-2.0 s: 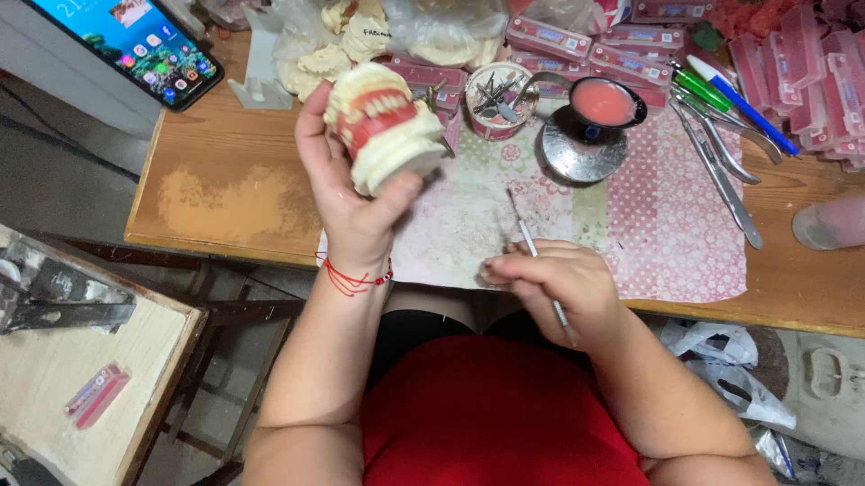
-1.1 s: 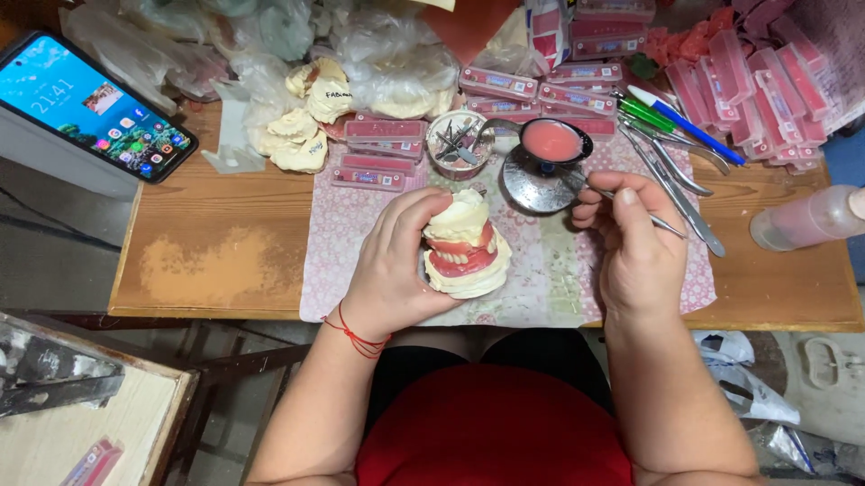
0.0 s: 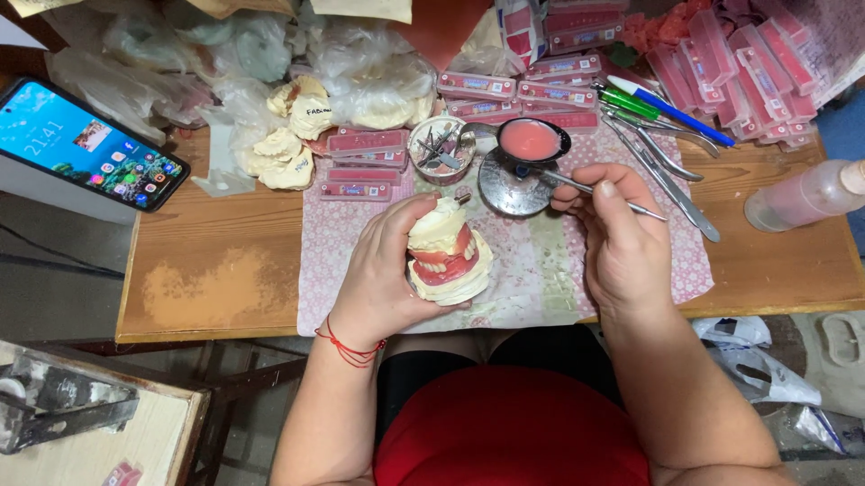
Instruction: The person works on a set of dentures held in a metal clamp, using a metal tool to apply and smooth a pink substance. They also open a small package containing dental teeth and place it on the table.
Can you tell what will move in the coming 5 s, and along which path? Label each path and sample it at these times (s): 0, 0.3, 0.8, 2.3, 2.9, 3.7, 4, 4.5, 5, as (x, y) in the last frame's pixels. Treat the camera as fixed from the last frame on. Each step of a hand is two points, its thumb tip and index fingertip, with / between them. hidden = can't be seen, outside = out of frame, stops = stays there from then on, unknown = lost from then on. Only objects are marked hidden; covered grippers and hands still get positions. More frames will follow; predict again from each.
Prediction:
metal wax carving tool: (603, 196) (604, 194) (600, 195) (510, 241) (506, 245) (506, 247) (507, 247) (510, 253) (511, 253)
left hand: (470, 299)/(430, 204) (466, 294)/(430, 207) (469, 298)/(440, 211) (470, 315)/(438, 207) stops
right hand: (604, 186)/(583, 173) (603, 186)/(585, 173) (589, 192)/(580, 175) (495, 268)/(503, 252) (494, 267)/(499, 264) stops

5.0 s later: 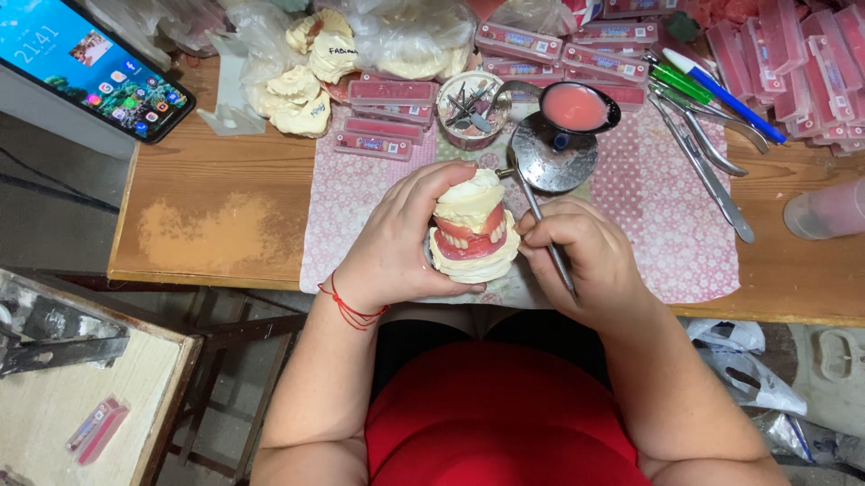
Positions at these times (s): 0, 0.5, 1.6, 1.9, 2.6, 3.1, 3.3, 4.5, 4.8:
metal wax carving tool: (542, 227) (547, 226) (549, 229) (552, 238) (584, 277) (570, 285) (562, 290) (522, 309) (574, 311)
right hand: (522, 239)/(529, 241) (522, 239)/(533, 242) (531, 232)/(536, 244) (533, 236)/(537, 256) (563, 315)/(547, 297) (544, 329)/(533, 306) (540, 330)/(529, 312) (496, 337)/(489, 326) (529, 338)/(523, 326)

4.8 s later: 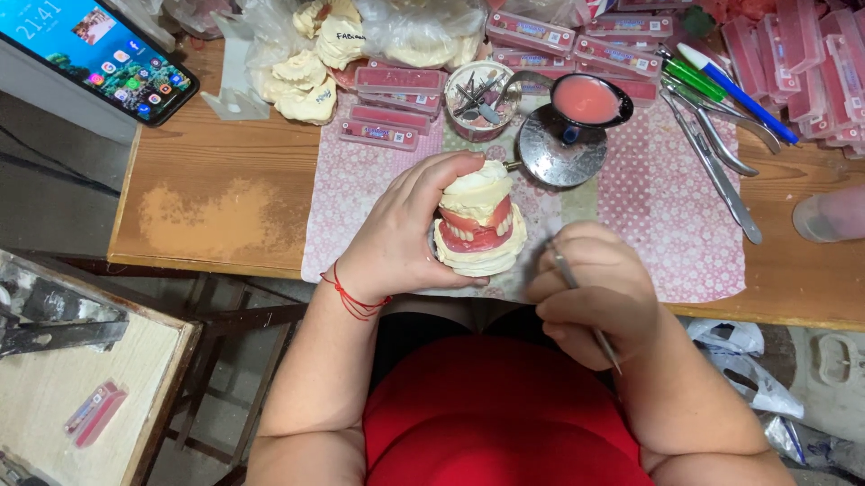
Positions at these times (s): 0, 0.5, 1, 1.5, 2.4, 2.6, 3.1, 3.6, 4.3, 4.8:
denture model in metal clamp: (478, 219) (479, 219) (478, 220) (478, 219) (476, 219) (473, 218) (466, 217) (460, 207) stops
metal wax carving tool: (584, 305) (584, 291) (650, 284) (683, 216) (655, 211) (698, 202) (671, 197) (650, 189) stops
left hand: (493, 282)/(480, 161) (493, 283)/(478, 161) (490, 281)/(478, 161) (488, 279)/(478, 161) (488, 276)/(477, 163) (476, 269)/(475, 161) (488, 284)/(445, 148) (597, 337)/(577, 338) (622, 303)/(652, 277) (628, 307)/(650, 286)
right hand: (537, 331)/(530, 319) (535, 325)/(536, 320) (622, 296)/(601, 280) (654, 191)/(657, 185) (655, 195)/(636, 193) (711, 190)/(687, 181) (680, 197)/(675, 180) (654, 194)/(645, 172) (743, 26)/(753, 13) outside

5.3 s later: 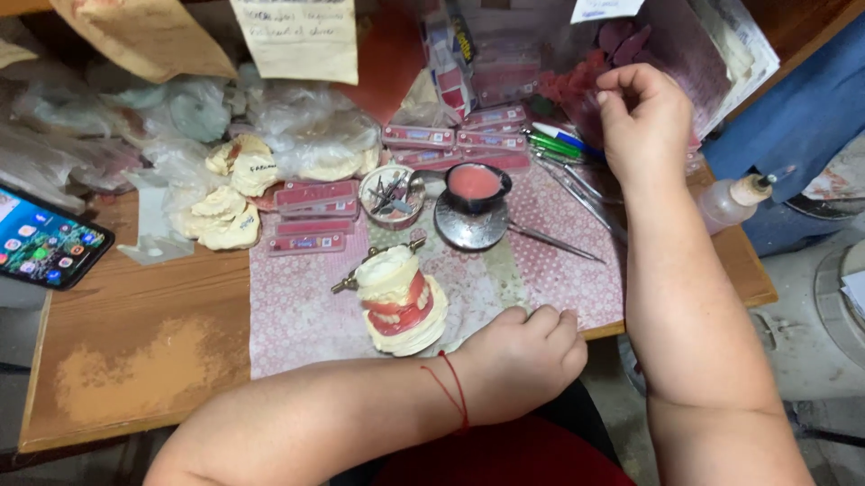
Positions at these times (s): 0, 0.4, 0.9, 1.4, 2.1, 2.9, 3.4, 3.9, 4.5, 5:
small piece of pink wax: hidden hidden hidden (490, 175) (472, 178) stops
round green cap: hidden hidden hidden hidden hidden hidden hidden hidden (545, 87) (542, 156)
right hand: (608, 94)/(602, 85) (561, 90)/(541, 86) (553, 85)/(547, 83) (498, 162)/(489, 168) (600, 71)/(570, 55) (564, 83)/(568, 71) (560, 117)/(530, 97) (557, 123)/(549, 114) (546, 111)/(550, 100) (569, 116)/(548, 110)

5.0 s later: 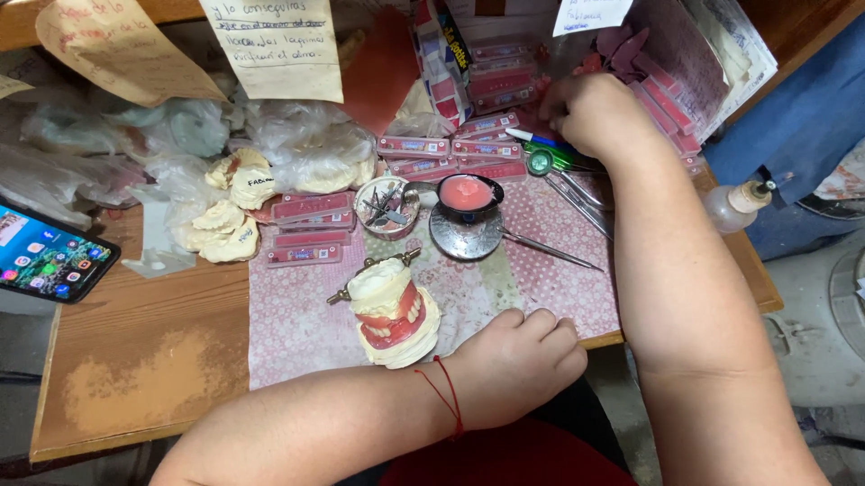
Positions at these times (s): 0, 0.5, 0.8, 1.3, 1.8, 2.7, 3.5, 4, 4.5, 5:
small pink package of dental teeth: hidden hidden hidden (544, 88) (538, 90) (557, 84) (584, 313) (588, 324) stops
left hand: (558, 363)/(563, 361) (560, 362)/(566, 359) (560, 362)/(564, 360) (555, 361)/(562, 359) (557, 363)/(565, 359) (557, 358)/(561, 360) (559, 345)/(561, 330) (549, 346)/(554, 333) (551, 342)/(554, 332) (555, 350)/(556, 339)
right hand: (566, 123)/(545, 117) (545, 140)/(556, 120) (551, 130)/(549, 120) (572, 52)/(566, 58) (565, 56)/(560, 58) (588, 36)/(593, 46) (593, 321)/(592, 310) (663, 144)/(663, 134) (676, 137)/(687, 121) (656, 173)/(668, 146)

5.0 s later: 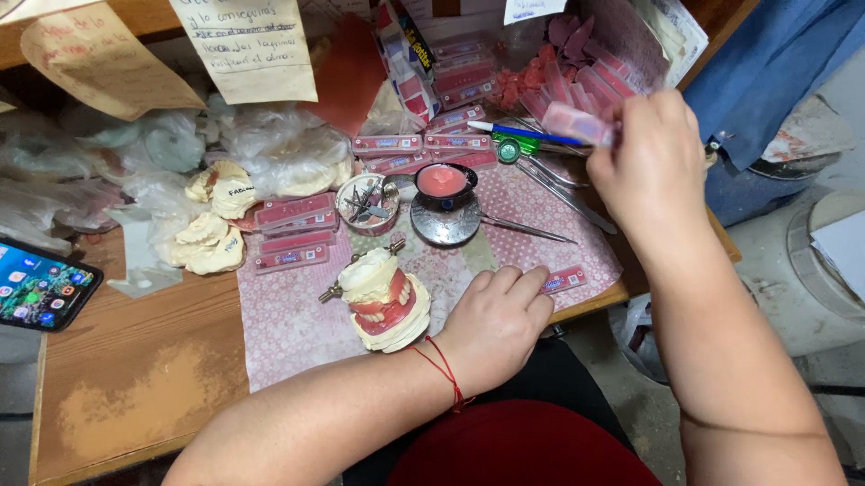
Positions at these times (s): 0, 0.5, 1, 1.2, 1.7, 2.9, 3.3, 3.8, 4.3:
small pink package of dental teeth: (560, 281) (560, 281) (577, 298) (575, 293) (564, 305) hidden (502, 299) (502, 299) (526, 293)
small pink package of dental teeth: (581, 126) (559, 257) (556, 267) (556, 267) (556, 267) (601, 278) (609, 276) (601, 269) (597, 268)
left hand: (538, 318)/(538, 308) (548, 333)/(545, 322) (544, 313)/(542, 307) (544, 308)/(537, 304) (539, 315)/(533, 304) (587, 280)/(588, 263) (593, 272)/(587, 274) (585, 268)/(595, 246) (505, 320)/(513, 293)
right hand: (611, 145)/(618, 120) (583, 264)/(576, 239) (580, 309)/(580, 300) (573, 309)/(571, 290) (572, 300)/(566, 293) (617, 288)/(609, 268) (614, 276)/(603, 264) (606, 250)/(612, 245) (623, 253)/(622, 243)

